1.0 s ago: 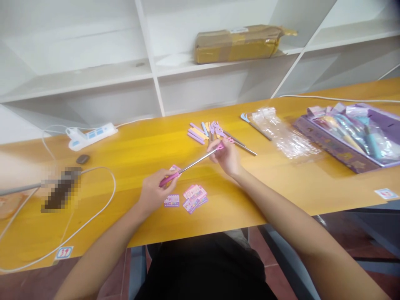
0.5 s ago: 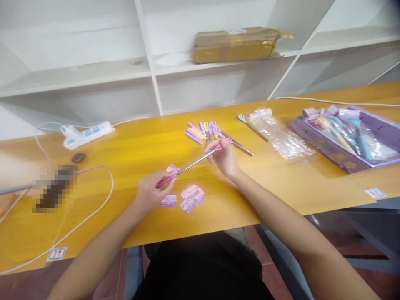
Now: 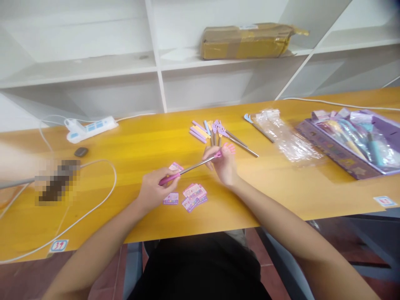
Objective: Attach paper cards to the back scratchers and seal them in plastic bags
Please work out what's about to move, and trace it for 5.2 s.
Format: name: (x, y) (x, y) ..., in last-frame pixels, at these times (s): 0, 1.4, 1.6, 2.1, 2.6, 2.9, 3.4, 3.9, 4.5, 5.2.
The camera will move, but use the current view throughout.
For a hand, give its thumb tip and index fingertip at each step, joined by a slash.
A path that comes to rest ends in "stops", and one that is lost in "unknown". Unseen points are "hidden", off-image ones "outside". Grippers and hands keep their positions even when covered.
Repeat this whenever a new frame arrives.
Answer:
pink telescopic back scratcher: (195, 166) (189, 174) (191, 174) (192, 180) (201, 173) (235, 157) (286, 144) (253, 145) (176, 172) (178, 168)
left hand: (177, 178)/(176, 177) (181, 182)/(179, 182) (182, 183)/(183, 182) (187, 190)/(187, 195) (185, 188)/(181, 195) (165, 189)/(166, 193) (171, 177)/(166, 177) (167, 175)/(168, 174) (170, 178)/(175, 173) (168, 177)/(173, 169)
right hand: (224, 144)/(204, 159) (204, 162)/(187, 176) (204, 161)/(188, 175) (198, 163)/(184, 175) (215, 148)/(201, 165) (329, 98)/(302, 117) outside (375, 89)/(346, 101) (200, 142)/(186, 159) (190, 149)/(176, 168)

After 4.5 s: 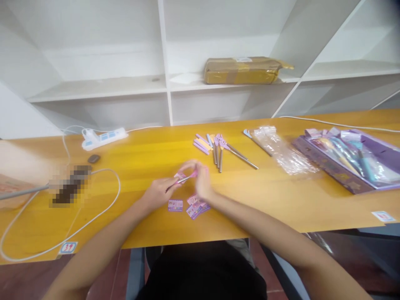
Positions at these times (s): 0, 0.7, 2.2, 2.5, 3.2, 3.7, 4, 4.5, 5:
pink telescopic back scratcher: (184, 179) (185, 176) (227, 162) (279, 157) (263, 160) (243, 151) (206, 163) (185, 180) (187, 181)
left hand: (177, 185)/(182, 180) (176, 184)/(180, 177) (176, 185)/(184, 176) (179, 189)/(187, 182) (180, 190)/(179, 191) (176, 185)/(178, 185) (175, 182)/(179, 179) (179, 187)/(181, 188) (180, 188)/(181, 190)
right hand: (207, 153)/(194, 167) (197, 159)/(184, 176) (273, 129)/(272, 145) (389, 108)/(361, 135) (350, 117)/(351, 121) (279, 121)/(266, 127) (242, 126)/(231, 134) (200, 161)/(182, 169) (206, 158)/(188, 177)

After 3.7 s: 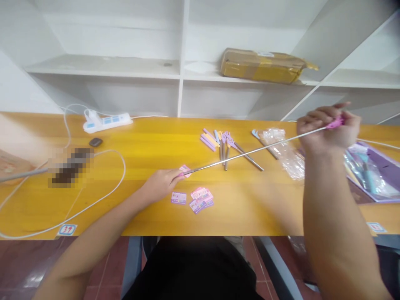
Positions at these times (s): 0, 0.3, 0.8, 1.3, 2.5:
pink telescopic back scratcher: (258, 149) (215, 157) (192, 173) (193, 174) (206, 174)
left hand: (182, 177)/(183, 177) (181, 174)/(185, 171) (184, 180)/(186, 181) (186, 181)/(185, 183) (188, 182)/(196, 172)
right hand: (299, 121)/(284, 127) (259, 124)/(246, 130) (211, 155)/(190, 161) (217, 153)/(196, 170) (227, 150)/(214, 161)

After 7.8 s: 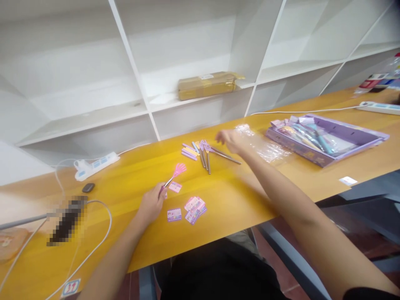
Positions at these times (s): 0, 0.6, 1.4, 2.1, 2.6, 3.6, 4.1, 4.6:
pink telescopic back scratcher: (171, 179) (171, 180) (164, 175) (172, 177) (185, 170) (176, 186) stops
clear plastic bag: hidden (258, 145) (244, 130) (154, 175) (155, 169) (135, 177) (143, 178) (156, 186)
left hand: (165, 189)/(167, 188) (167, 188)/(168, 186) (161, 188)/(166, 191) (175, 195)/(176, 197) (174, 192)/(175, 195) (143, 176)/(143, 179) (155, 179)/(153, 181) (162, 182)/(161, 179)
right hand: (223, 134)/(218, 141) (258, 145)/(267, 143) (253, 111)/(248, 111) (180, 178)/(178, 184) (185, 168)/(180, 173) (179, 187)/(178, 193) (179, 187)/(180, 194) (179, 198)/(177, 168)

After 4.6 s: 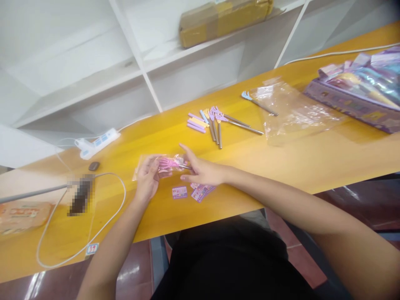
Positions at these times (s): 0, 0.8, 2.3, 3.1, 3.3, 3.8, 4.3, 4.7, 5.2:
pink telescopic back scratcher: (176, 164) (162, 159) (156, 158) (154, 154) (158, 158) (161, 154) (158, 156) (156, 157) (160, 157)
clear plastic bag: (153, 165) (151, 159) (149, 152) (152, 154) (157, 158) (158, 151) (154, 151) (153, 153) (158, 154)
left hand: (159, 161)/(160, 157) (148, 157)/(149, 158) (182, 179)/(181, 180) (170, 167)/(173, 165) (165, 163)/(169, 162) (171, 170)/(176, 164) (179, 176)/(177, 169) (181, 177)/(178, 173) (179, 180)/(179, 176)
right hand: (182, 177)/(178, 144) (182, 161)/(181, 144) (179, 185)/(174, 166) (182, 181)/(180, 180) (182, 181)/(180, 182) (179, 175)/(177, 170) (179, 176)/(175, 159) (178, 179)/(177, 169) (182, 178)/(182, 180)

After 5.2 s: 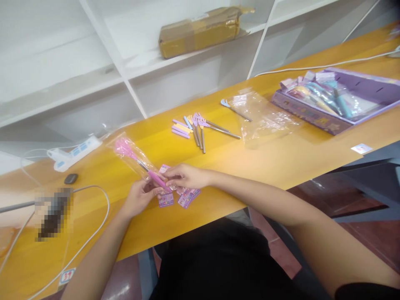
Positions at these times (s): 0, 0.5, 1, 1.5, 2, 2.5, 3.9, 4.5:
pink telescopic back scratcher: (144, 167) (166, 179) (173, 209) (177, 228) (177, 231) stops
clear plastic bag: (141, 163) (165, 172) (172, 206) (175, 222) (177, 231) stops
pink paper card: hidden (183, 188) (183, 187) (182, 185) (168, 168) (162, 171) (168, 170) (161, 176)
left hand: (164, 189)/(165, 185) (168, 204)/(172, 197) (156, 177)/(155, 172) (162, 180)/(160, 185) (160, 178)/(157, 174) (156, 176)/(154, 171) stops
right hand: (167, 187)/(167, 189) (164, 175)/(163, 173) (168, 206)/(176, 201) (187, 190)/(183, 181) (170, 166)/(175, 165) (166, 172)/(167, 167) (169, 166)/(176, 161) (166, 175)/(163, 171)

